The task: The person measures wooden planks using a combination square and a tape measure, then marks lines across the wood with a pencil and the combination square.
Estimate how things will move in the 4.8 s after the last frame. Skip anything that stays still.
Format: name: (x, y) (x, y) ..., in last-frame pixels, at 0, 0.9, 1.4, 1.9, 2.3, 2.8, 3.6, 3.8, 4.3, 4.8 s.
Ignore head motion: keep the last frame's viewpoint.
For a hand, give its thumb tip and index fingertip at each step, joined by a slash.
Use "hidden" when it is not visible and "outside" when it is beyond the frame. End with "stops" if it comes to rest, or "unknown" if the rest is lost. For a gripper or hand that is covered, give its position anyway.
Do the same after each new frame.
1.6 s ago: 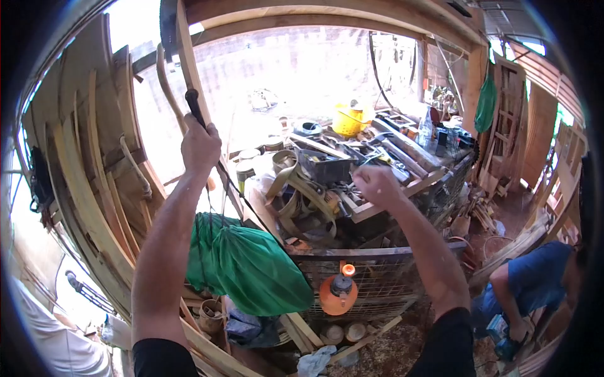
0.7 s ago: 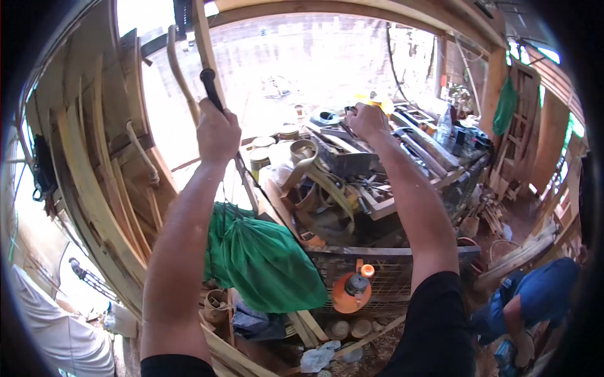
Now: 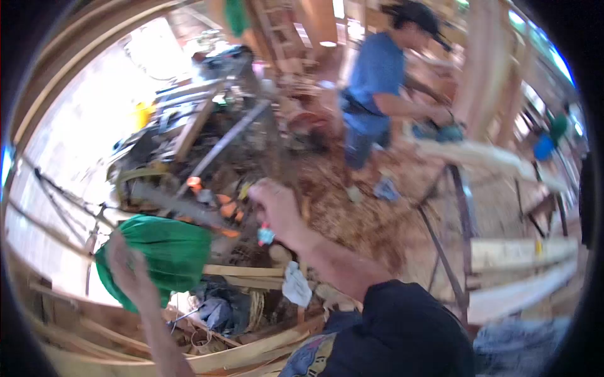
steel ruler blade of the combination square: (172, 203) (350, 330) (417, 319) (455, 306) (470, 308) (465, 333) (452, 363) (452, 362) (450, 361) (440, 370)
black combination square head: (249, 193) (348, 360) (405, 351) (434, 338) (453, 338) (448, 359) (456, 373) (459, 375) (455, 370) outside
red carpenter's pencil: (262, 240) (381, 338) (417, 361) (429, 369) (438, 374) outside outside outside outside hidden
left hand: (136, 252)/(117, 235) (346, 361)/(344, 348) (394, 352)/(399, 340) (434, 339)/(438, 324) (450, 338)/(450, 334) (441, 361)/(444, 350) outside outside outside outside/(436, 374)
right hand: (253, 189)/(253, 194) (350, 358)/(352, 350) (413, 339)/(405, 338) (432, 338)/(428, 341) (449, 340)/(446, 343) (454, 351)/(441, 356) (467, 364)/(456, 365) (465, 369)/(456, 369) (454, 368)/(449, 366) outside/(439, 376)

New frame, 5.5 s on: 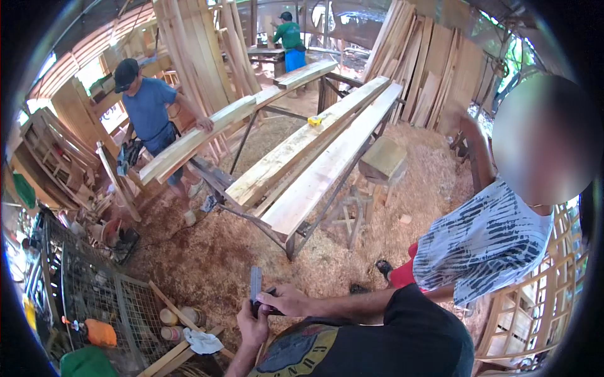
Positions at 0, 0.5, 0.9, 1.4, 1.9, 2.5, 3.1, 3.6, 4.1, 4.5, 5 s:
steel ruler blade of the combination square: (256, 292) (250, 302) (279, 310) (302, 277) (300, 238) (287, 226) (367, 149) (336, 161) (385, 127) (340, 180) (336, 162)
black combination square head: (267, 303) (266, 315) (287, 311) (309, 290) (310, 226) (280, 217) (371, 136) (335, 156) (390, 122) (335, 171) (332, 154)
red carpenter's pencil: hidden hidden (335, 304) (346, 284) (340, 253) (333, 226) (360, 189) (375, 166) hidden hidden hidden
left hand: (265, 303)/(260, 302) (256, 309)/(253, 308) (275, 316)/(274, 310) (303, 285)/(301, 275) (295, 228)/(294, 227) (291, 231)/(281, 228) (305, 237)/(299, 235) (335, 207)/(331, 208) (336, 221)/(332, 224) (348, 181)/(343, 181) (344, 216)/(340, 219)
right hand: (259, 296)/(265, 307) (276, 291)/(276, 299) (293, 293)/(297, 298) (320, 275)/(315, 278) (322, 237)/(316, 237) (308, 233)/(308, 231) (368, 161)/(370, 162) (359, 168)/(357, 166) (384, 137)/(385, 141) (361, 177)/(362, 177) (351, 173)/(348, 169)

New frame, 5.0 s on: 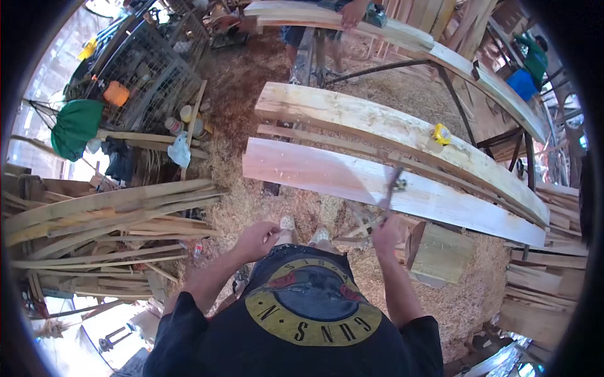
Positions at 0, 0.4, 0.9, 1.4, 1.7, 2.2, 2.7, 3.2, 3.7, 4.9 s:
steel ruler blade of the combination square: (390, 193) (255, 170) (285, 224) (274, 219) (259, 200) (254, 169) (256, 167) (257, 168) (258, 174) (244, 166)
black combination square head: (399, 184) (249, 158) (278, 209) (257, 211) (249, 212) (262, 187) (265, 187) (267, 189) (268, 190) (250, 185)
red carpenter's pencil: hidden (297, 202) (315, 201) (341, 200) (307, 157) (307, 155) (305, 144) (309, 141) hidden hidden
left hand: (277, 237)/(277, 232) (267, 246)/(267, 240) (235, 229)/(235, 225) (248, 199)/(261, 205) (248, 204)/(253, 211) (251, 186)/(249, 189) (253, 181)/(253, 182) (254, 184)/(251, 186) (254, 184)/(244, 174) (238, 180)/(239, 187)
right hand: (381, 222)/(386, 216) (264, 195)/(264, 185) (312, 238)/(311, 232) (311, 223)/(307, 219) (285, 186)/(282, 184) (302, 156)/(300, 153) (300, 148)/(300, 144) (298, 148)/(308, 147) (319, 157)/(340, 159) (309, 159)/(324, 160)

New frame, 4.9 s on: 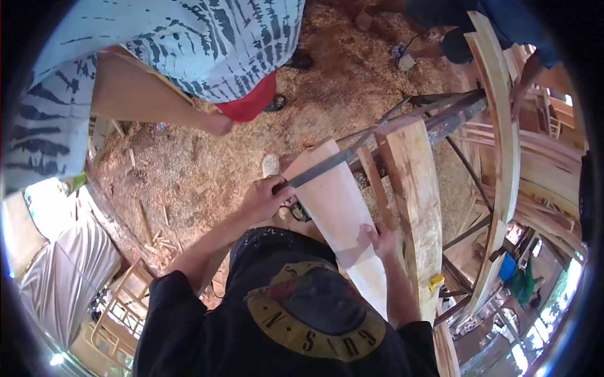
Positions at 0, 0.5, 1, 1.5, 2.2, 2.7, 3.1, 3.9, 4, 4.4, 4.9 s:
steel ruler blade of the combination square: (310, 175) (306, 171) (305, 171) (299, 175) (304, 172) (304, 172) (304, 172) (303, 171) (304, 170) (303, 171) (295, 176)
red carpenter's pencil: hidden hidden hidden hidden (364, 209) (373, 192) (367, 165) (363, 166) (365, 166) (372, 187) (332, 160)
right hand: (365, 228)/(370, 229) (365, 227)/(372, 230) (365, 227)/(372, 226) (393, 216)/(388, 205) (356, 208)/(357, 198) (369, 191)/(375, 166) (348, 151)/(357, 151) (344, 149)/(351, 153) (351, 149)/(357, 149) (373, 174)/(374, 158) (303, 161)/(297, 160)

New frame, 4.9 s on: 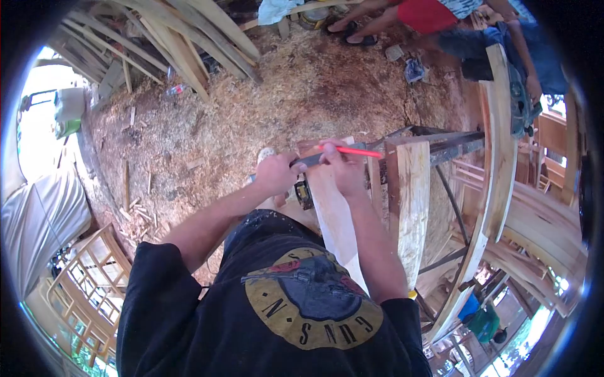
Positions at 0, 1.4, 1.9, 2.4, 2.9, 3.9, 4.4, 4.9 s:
steel ruler blade of the combination square: (310, 161) (314, 159) (308, 162) (309, 161) (319, 156) (347, 278) (355, 261) (357, 271)
black combination square head: (303, 192) (303, 191) (303, 192) (303, 191) (303, 191) (327, 282) (366, 288) (362, 293)
red carpenter's pencil: (353, 151) (385, 140) (336, 148) (337, 149) (406, 160) (366, 276) (363, 267) (366, 302)
left hand: (304, 168)/(297, 162) (304, 166)/(296, 164) (304, 167)/(296, 164) (304, 167)/(297, 164) (303, 165)/(296, 162) (259, 202)/(253, 193) (284, 226)/(274, 215) (299, 251)/(286, 239)
right hand: (327, 145)/(321, 144) (360, 137)/(362, 135) (312, 154)/(313, 151) (318, 152)/(320, 151) (387, 166)/(385, 165) (358, 282)/(360, 280) (358, 278)/(362, 273) (362, 303)/(368, 301)

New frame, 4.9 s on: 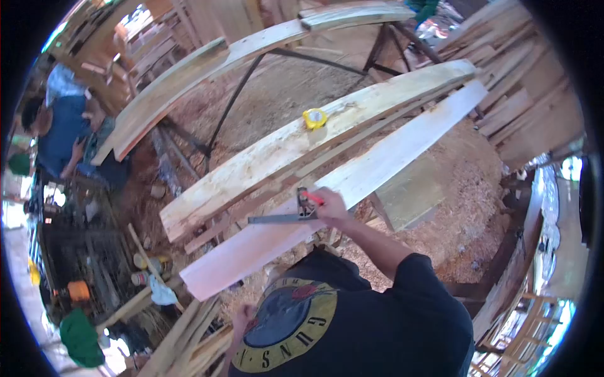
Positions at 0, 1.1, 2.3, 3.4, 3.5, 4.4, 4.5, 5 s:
steel ruler blade of the combination square: (286, 219) (298, 218) (298, 218) (298, 218) (296, 218) (315, 189) (294, 171) (258, 158)
black combination square head: (306, 205) (307, 206) (307, 206) (307, 206) (307, 208) (341, 184) (318, 167) (273, 147)
red carpenter's pencil: (312, 198) (317, 158) (369, 152) (340, 187) (314, 212) (343, 205) (318, 182) (277, 156)
long thin wooden strip: (321, 162) (316, 170) (329, 170) (298, 199) (297, 197) (290, 208) (287, 211) (268, 223)
left hand: (253, 300)/(252, 306) (243, 294)/(244, 290) (256, 229)/(238, 228) (217, 259)/(202, 255) (213, 261)/(199, 256) (197, 279)/(187, 269) (198, 280)/(188, 270) (198, 302)/(192, 300)
right hand: (316, 203)/(311, 196) (330, 158)/(328, 156) (367, 153)/(374, 144) (332, 199)/(340, 190) (322, 220)/(326, 199) (343, 213)/(348, 197) (321, 192)/(325, 175) (285, 162)/(282, 147)

